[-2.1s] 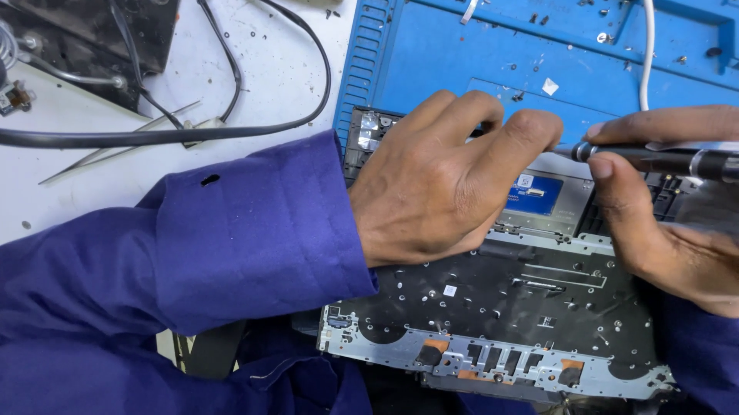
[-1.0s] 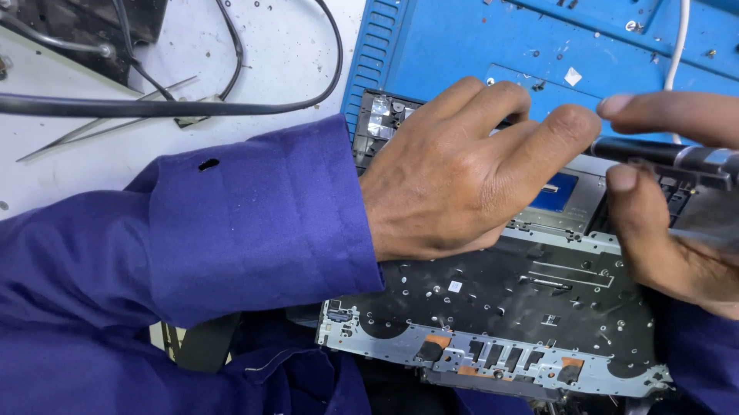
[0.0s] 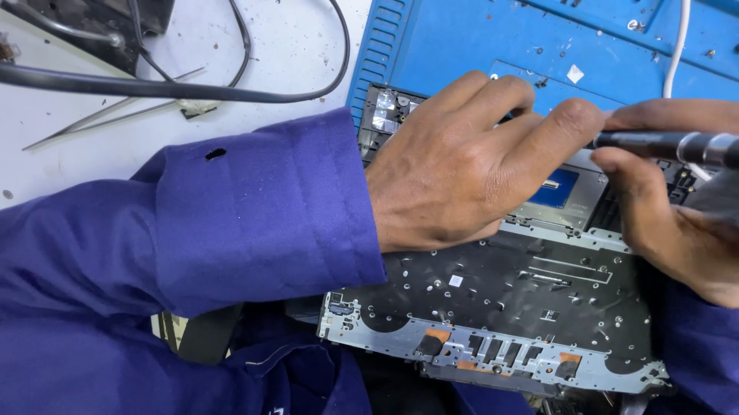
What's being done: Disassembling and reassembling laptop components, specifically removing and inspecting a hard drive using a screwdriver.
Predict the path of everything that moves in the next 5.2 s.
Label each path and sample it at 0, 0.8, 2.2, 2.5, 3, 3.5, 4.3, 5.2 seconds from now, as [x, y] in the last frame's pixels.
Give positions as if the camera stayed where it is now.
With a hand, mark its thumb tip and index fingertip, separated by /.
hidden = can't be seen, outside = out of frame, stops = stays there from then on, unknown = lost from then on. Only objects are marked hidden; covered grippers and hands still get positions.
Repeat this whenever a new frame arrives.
black and silver precision screwdriver: [658, 144] [660, 147] [664, 150] [660, 145] outside outside outside outside
open laptop chassis with keyboard backplate: [505, 255] [505, 255] [505, 255] [505, 255] [505, 255] [505, 255] [505, 255] [532, 239]
left hand: [533, 120]/[584, 123] [549, 120]/[590, 120] [554, 127]/[595, 113] [543, 120]/[580, 125] [512, 161]/[581, 146] [542, 231]/[603, 216] outside/[409, 394] outside
right hand: [595, 149]/[633, 108] [631, 173]/[628, 102] [625, 142]/[611, 119] [632, 142]/[697, 97] [670, 213]/[720, 190] outside outside outside

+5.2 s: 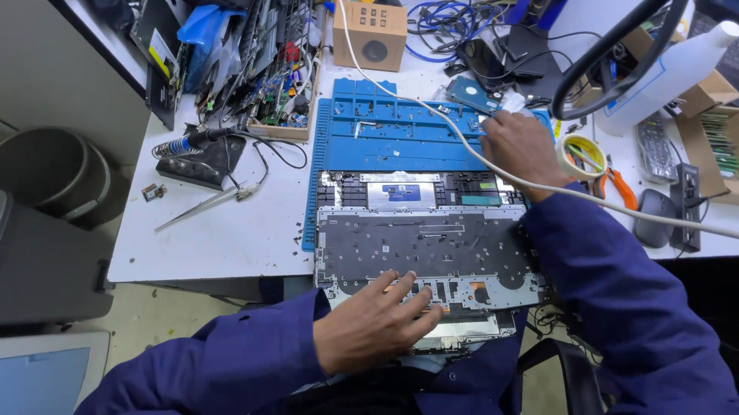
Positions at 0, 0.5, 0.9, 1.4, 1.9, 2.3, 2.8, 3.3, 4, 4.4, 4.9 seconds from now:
laptop hard drive with ribbon cable: [475, 96] [473, 88] [485, 126] [486, 214] [511, 181] [481, 181] [453, 177] [424, 182] [430, 187] [437, 187] [454, 185]
open laptop chassis with keyboard backplate: [425, 240] [426, 242] [406, 249] stops
left hand: [415, 337]/[438, 305] [372, 305]/[402, 278] [308, 295]/[379, 274] [476, 244]/[462, 167] [519, 202]/[507, 138] [467, 212]/[489, 164] [443, 207]/[460, 157] [420, 212]/[429, 156] [424, 220]/[438, 162] [428, 219]/[444, 163] [447, 220]/[457, 162]
right hand: [486, 138]/[494, 140] [498, 106]/[496, 114] [516, 143]/[514, 136] [507, 250]/[507, 235] [500, 244]/[507, 231] [529, 216]/[528, 205] [514, 224]/[509, 218] [508, 232]/[504, 226] [507, 229]/[504, 226] [506, 229]/[503, 225] [502, 233]/[502, 216]

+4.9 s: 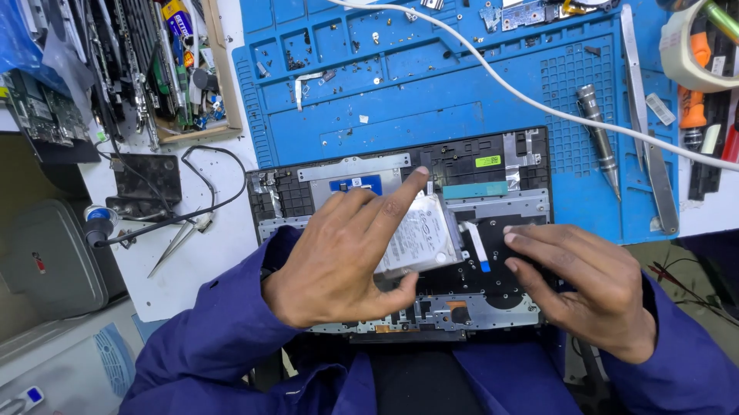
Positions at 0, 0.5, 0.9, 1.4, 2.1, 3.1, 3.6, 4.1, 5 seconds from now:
laptop hard drive with ribbon cable: [413, 235] [458, 278] [458, 262] [455, 254] [475, 241] [460, 198] [478, 172] [483, 165] [490, 161]
left hand: [415, 275]/[422, 178] [444, 261]/[474, 268] [456, 310]/[468, 221] [449, 288]/[457, 219] [426, 243]/[444, 187] [436, 219]/[422, 176] [460, 224]/[456, 134] [457, 211]/[453, 135] [460, 199]/[453, 134]
right hand: [509, 265]/[509, 241] [519, 279]/[518, 252] [520, 273]/[525, 247] [521, 271]/[519, 239] [526, 253]/[500, 246] [508, 253]/[545, 183] [512, 192]/[530, 151] [522, 190]/[535, 168] [528, 191]/[541, 180]

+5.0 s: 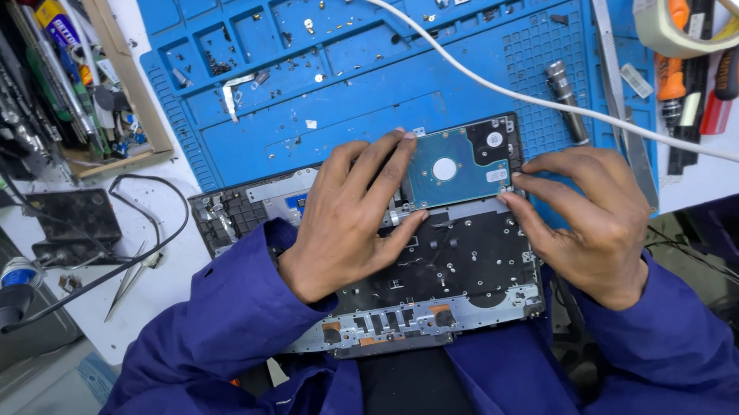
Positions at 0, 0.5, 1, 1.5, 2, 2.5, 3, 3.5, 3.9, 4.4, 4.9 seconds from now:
laptop hard drive with ribbon cable: [457, 166] [451, 165] [446, 168] [442, 173] [441, 170] [432, 177] [442, 175] [448, 168] stops
left hand: [429, 210]/[411, 141] [415, 214]/[396, 144] [407, 218]/[394, 154] [382, 213]/[381, 156] [394, 207]/[376, 146] [389, 222]/[381, 152] [401, 220]/[392, 156] [408, 214]/[393, 159] [405, 213]/[392, 160] [403, 218]/[384, 168] [401, 209]/[385, 163]
right hand: [502, 194]/[515, 181] [498, 193]/[513, 174] [492, 193]/[511, 175] [493, 194]/[512, 176] [489, 192]/[509, 179] [476, 202]/[491, 191] [492, 198]/[506, 188] [498, 190]/[512, 182] [496, 196]/[510, 184] [499, 201]/[509, 177] [515, 190]/[511, 174]

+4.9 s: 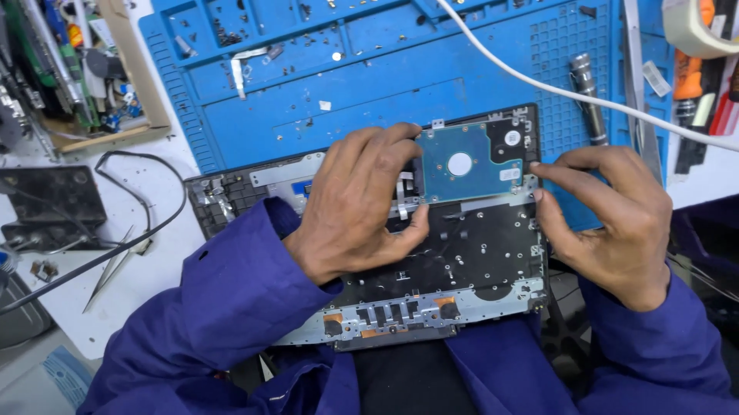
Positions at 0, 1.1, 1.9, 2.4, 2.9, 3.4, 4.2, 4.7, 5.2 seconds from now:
laptop hard drive with ribbon cable: [471, 161] [466, 159] [468, 179] [466, 178] [459, 177] [460, 173] [481, 196] [493, 207] [472, 233]
left hand: [425, 202]/[417, 153] [430, 208]/[409, 154] [428, 223]/[422, 171] [424, 226]/[419, 170] [413, 226]/[411, 173] [411, 223]/[407, 169] [423, 240]/[410, 183] [435, 249]/[434, 178] [422, 235]/[426, 142]
right hand: [541, 186]/[537, 170] [527, 184]/[534, 165] [515, 208]/[530, 193] [513, 207]/[529, 191] [508, 205]/[525, 186] [511, 205]/[527, 185] [550, 229]/[567, 205] [567, 206]/[585, 195] [514, 252]/[534, 215]

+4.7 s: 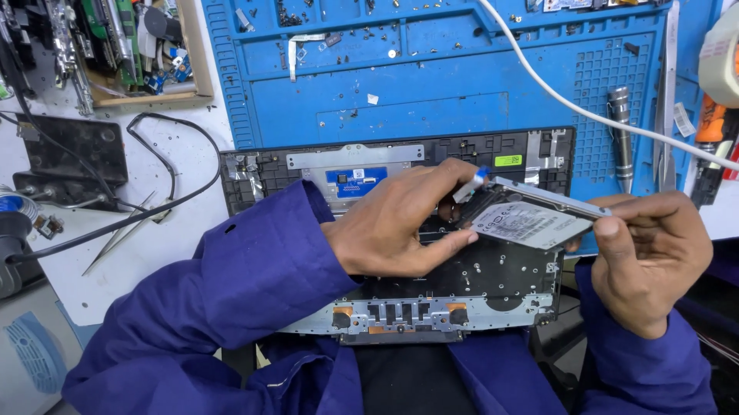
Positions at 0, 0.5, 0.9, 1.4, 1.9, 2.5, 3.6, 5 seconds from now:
laptop hard drive with ribbon cable: [531, 216] [514, 237] [529, 218] [574, 225] [535, 191] [514, 192] [505, 189] [512, 195]
left hand: [476, 248]/[483, 180] [477, 230]/[488, 142] [478, 255]/[490, 139] [443, 166]/[438, 118] [482, 247]/[463, 134] [476, 246]/[478, 148] [463, 234]/[482, 155] [469, 235]/[492, 162]
right hand: [598, 224]/[614, 216] [544, 261]/[571, 228] [550, 251]/[595, 226] [573, 257]/[615, 236] [535, 225]/[546, 225] [517, 223]/[528, 227] [527, 228]/[512, 217] [559, 213]/[552, 197]

